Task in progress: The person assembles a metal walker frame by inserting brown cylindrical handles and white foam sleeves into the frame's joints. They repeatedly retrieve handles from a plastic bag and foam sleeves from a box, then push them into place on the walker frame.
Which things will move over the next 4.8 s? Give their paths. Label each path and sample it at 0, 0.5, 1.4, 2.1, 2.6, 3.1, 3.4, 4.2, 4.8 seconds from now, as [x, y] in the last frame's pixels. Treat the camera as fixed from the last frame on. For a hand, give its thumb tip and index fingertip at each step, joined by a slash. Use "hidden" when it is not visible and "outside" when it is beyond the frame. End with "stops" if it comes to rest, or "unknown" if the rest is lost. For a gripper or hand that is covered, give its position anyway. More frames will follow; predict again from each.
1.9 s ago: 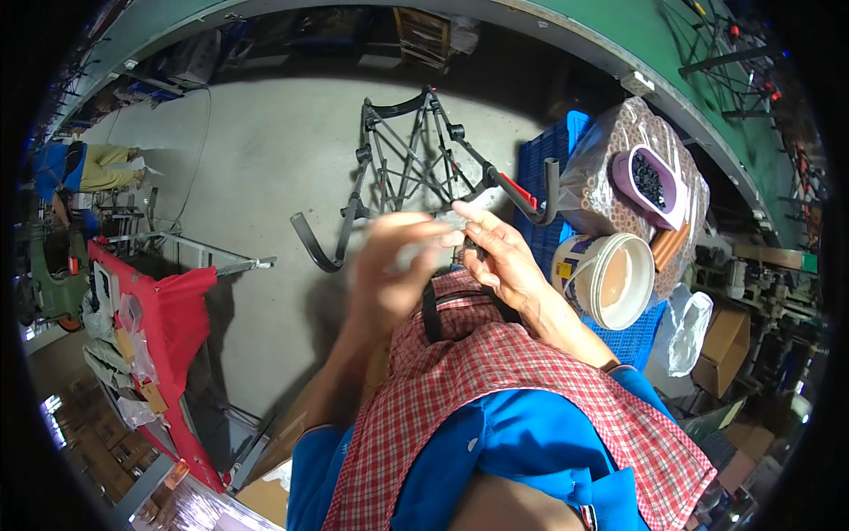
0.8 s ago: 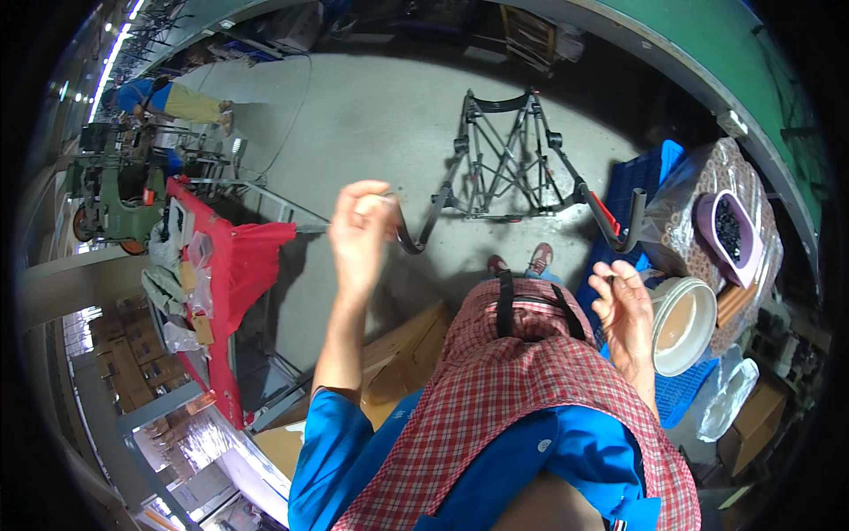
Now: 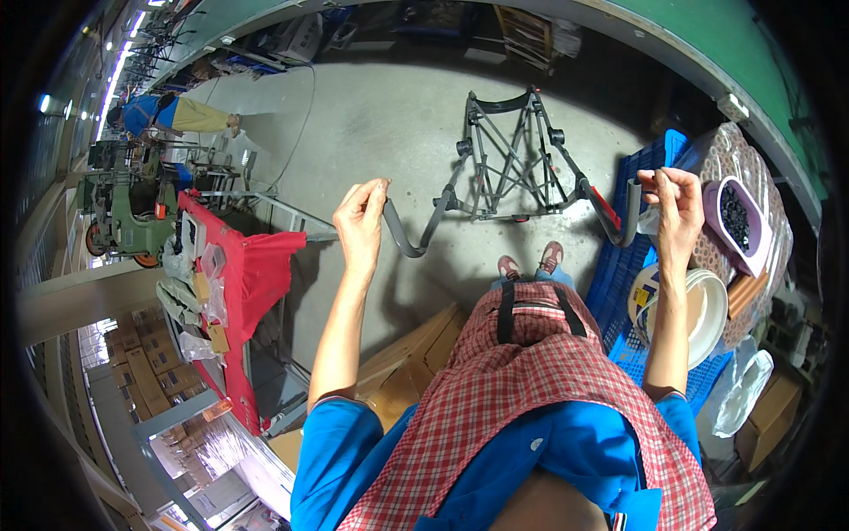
black metal walker frame: [511, 166] [531, 167] [543, 178] [621, 222] [628, 216] [638, 215] [641, 216] [616, 207] [525, 170]
brown tubular handle grip: hidden hidden hidden [750, 300] [742, 287] [759, 320] [702, 315] [746, 178] [624, 120]
brown tubular handle grip: hidden hidden hidden hidden [738, 294] [754, 323] [706, 325] [757, 180] [570, 197]
left hand: [384, 186]/[385, 182] [373, 182]/[394, 194] [378, 198]/[385, 183] [612, 157]/[622, 165] [595, 157]/[607, 171] [600, 159]/[615, 176] [601, 161]/[620, 176] [696, 210]/[693, 165] [597, 204]/[606, 208]
right hand: [660, 178]/[660, 171] [631, 174]/[628, 176] [615, 187]/[620, 181] [740, 316]/[738, 313] [737, 275]/[746, 287] [754, 313]/[758, 312] [692, 304]/[703, 310] [716, 206]/[715, 174] [608, 115]/[603, 131]

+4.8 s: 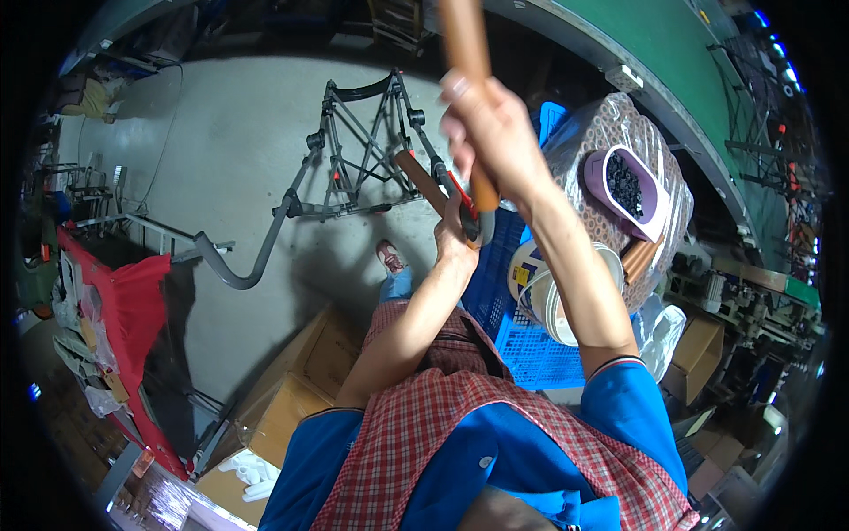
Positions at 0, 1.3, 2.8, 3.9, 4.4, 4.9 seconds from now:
black metal walker frame: [365, 159] [383, 156] [396, 151] [407, 141] [391, 165] [376, 162]
brown tubular handle grip: [472, 86] [469, 302] [595, 196] stops
brown tubular handle grip: [422, 183] [484, 178] [480, 121] [311, 225] [350, 337] [321, 306]
left hand: [454, 188]/[465, 190] [474, 265]/[482, 276] [509, 167]/[497, 158] [312, 228]/[326, 205] [332, 280]/[364, 293] [326, 260]/[370, 302]
right hand: [449, 82]/[446, 103] [452, 242]/[458, 245] [562, 183]/[535, 178] [368, 203]/[337, 221] [377, 295]/[377, 297] [373, 277]/[367, 283]

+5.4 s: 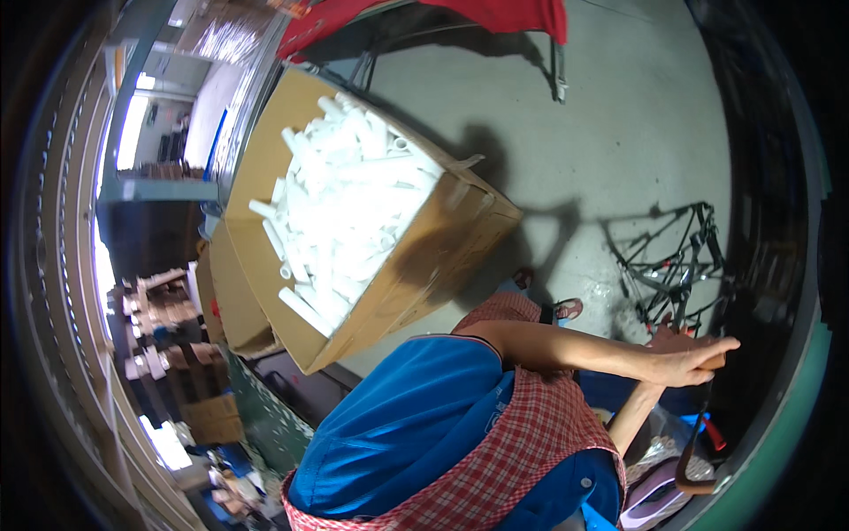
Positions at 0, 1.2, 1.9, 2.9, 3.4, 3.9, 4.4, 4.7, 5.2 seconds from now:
black metal walker frame: [670, 272] [675, 282] [684, 292] stops
brown tubular handle grip: [710, 361] [706, 352] [688, 350] [688, 350] [688, 350] [688, 350] [688, 350] [688, 350] [669, 324]
white foam sleeve: hidden [359, 139] [565, 467] [592, 527] hidden [695, 478] [702, 485] [718, 478] [718, 478]
white foam sleeve: hidden [361, 147] [562, 459] [627, 508] [665, 440] [666, 441] [668, 444] [672, 421] [776, 315]
left hand: [700, 373]/[725, 342] [370, 163]/[359, 115] [589, 456]/[599, 442] [612, 516]/[623, 514] [691, 422]/[683, 428] [694, 426]/[685, 437] [693, 437]/[682, 447] [696, 424]/[700, 407] [813, 257]/[818, 204]
right hand: [682, 318]/[673, 300] [696, 331]/[685, 312] [561, 485]/[574, 487] outside unknown

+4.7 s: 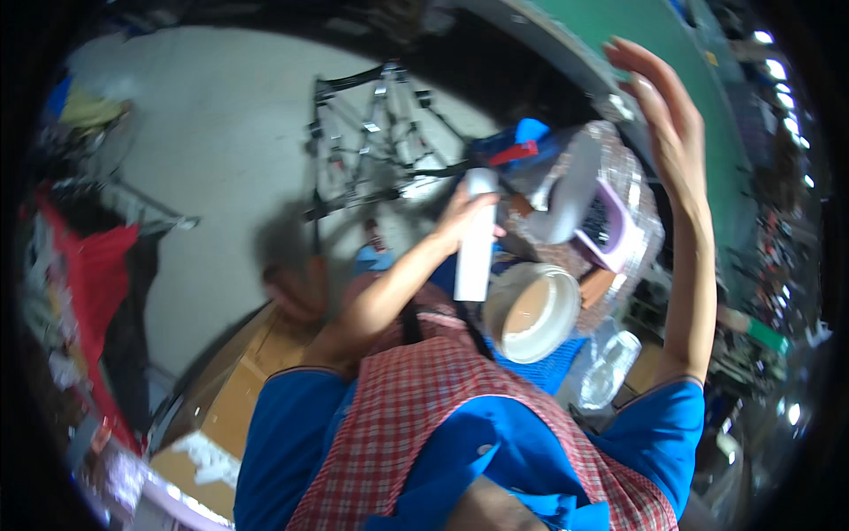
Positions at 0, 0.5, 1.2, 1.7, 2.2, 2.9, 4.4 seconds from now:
black metal walker frame: [378, 146] [382, 148] [383, 148] [340, 146] [433, 134] [371, 143] hidden
brown tubular handle grip: [299, 295] [301, 288] [319, 263] [321, 260] [321, 260] [321, 260] hidden
white foam sleeve: [570, 199] [570, 199] [570, 199] [570, 199] [553, 209] [531, 254] hidden
white foam sleeve: [476, 236] [197, 241] [297, 286] [298, 293] [298, 293] [298, 293] hidden
left hand: [495, 199]/[485, 177] [128, 169]/[97, 149] [315, 286]/[259, 259] [570, 180]/[548, 94] [575, 211]/[560, 156] [333, 212]/[331, 210] outside
right hand: [634, 82]/[616, 50] [337, 255]/[320, 278] [331, 239]/[306, 263] [506, 201]/[487, 188] [530, 181]/[502, 151] [446, 172]/[455, 165] unknown

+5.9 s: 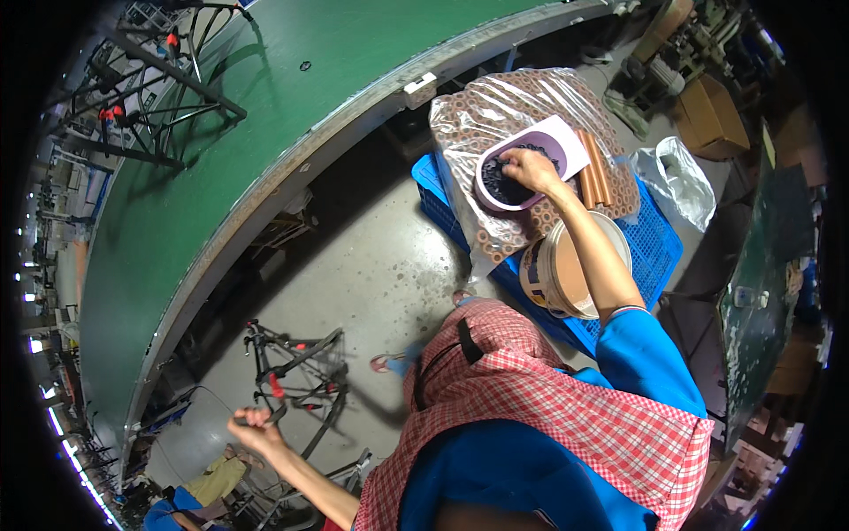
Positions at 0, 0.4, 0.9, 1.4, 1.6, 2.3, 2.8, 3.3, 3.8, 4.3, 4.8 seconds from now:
black metal walker frame: [295, 378] [351, 354] [369, 346] [361, 404] [361, 404] [357, 431] [350, 422] [357, 434] [357, 433] [353, 434] [390, 409]
small black end cap: hidden hidden [533, 169] [453, 319] [433, 352] [396, 370] [413, 355] hidden hidden hidden hidden
left hand: [228, 413]/[241, 415] [352, 420]/[381, 428] [387, 364]/[409, 373] [449, 331]/[449, 316] [355, 448]/[353, 434] [355, 518]/[347, 513] [357, 518]/[349, 512] [351, 517]/[341, 508] [351, 518]/[358, 503] [362, 513]/[358, 500] [358, 528]/[341, 526]
right hand: [506, 171]/[505, 158] [512, 175]/[513, 170] [527, 160]/[526, 159] [456, 330]/[449, 330] [438, 351]/[426, 346] [403, 367]/[391, 366] [407, 369]/[399, 356] [403, 354]/[406, 349] [405, 349]/[405, 340] [407, 353]/[406, 346] [397, 399]/[385, 366]

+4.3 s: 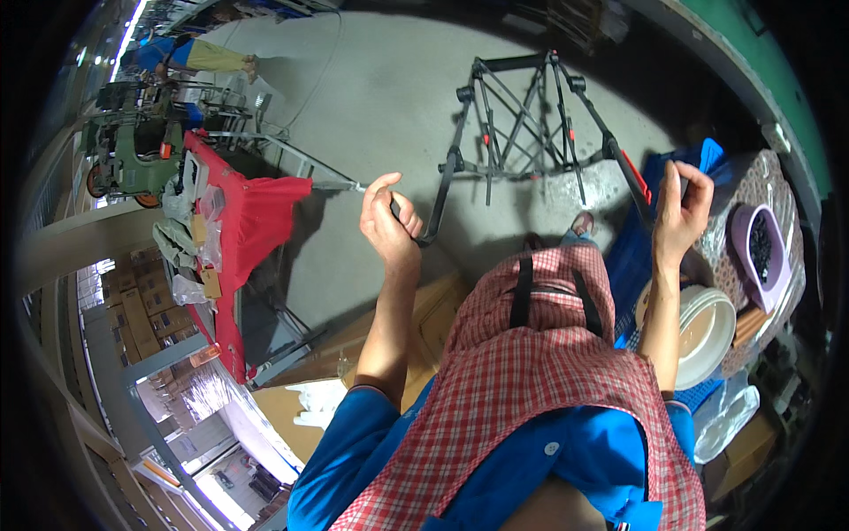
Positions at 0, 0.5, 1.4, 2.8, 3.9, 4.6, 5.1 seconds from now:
black metal walker frame: [524, 130] [544, 172] [644, 213] [642, 207] [538, 128] [560, 116] [570, 105]
brown tubular handle grip: hidden hidden [747, 323] [713, 348] [661, 111] [657, 230] [640, 228]
brown tubular handle grip: hidden hidden [748, 313] [705, 361] [607, 176] [655, 151] [643, 165]
left hand: [378, 188]/[397, 174] [363, 189]/[350, 165] [647, 134]/[648, 154] [655, 155]/[642, 142] [631, 189]/[639, 199] [687, 180]/[689, 201] [663, 189]/[667, 216]
right hand: [668, 171]/[676, 167] [634, 171]/[653, 147] [758, 319]/[756, 328] [709, 352]/[715, 351] [655, 139]/[657, 130] [655, 228]/[637, 212] [632, 212]/[618, 207]

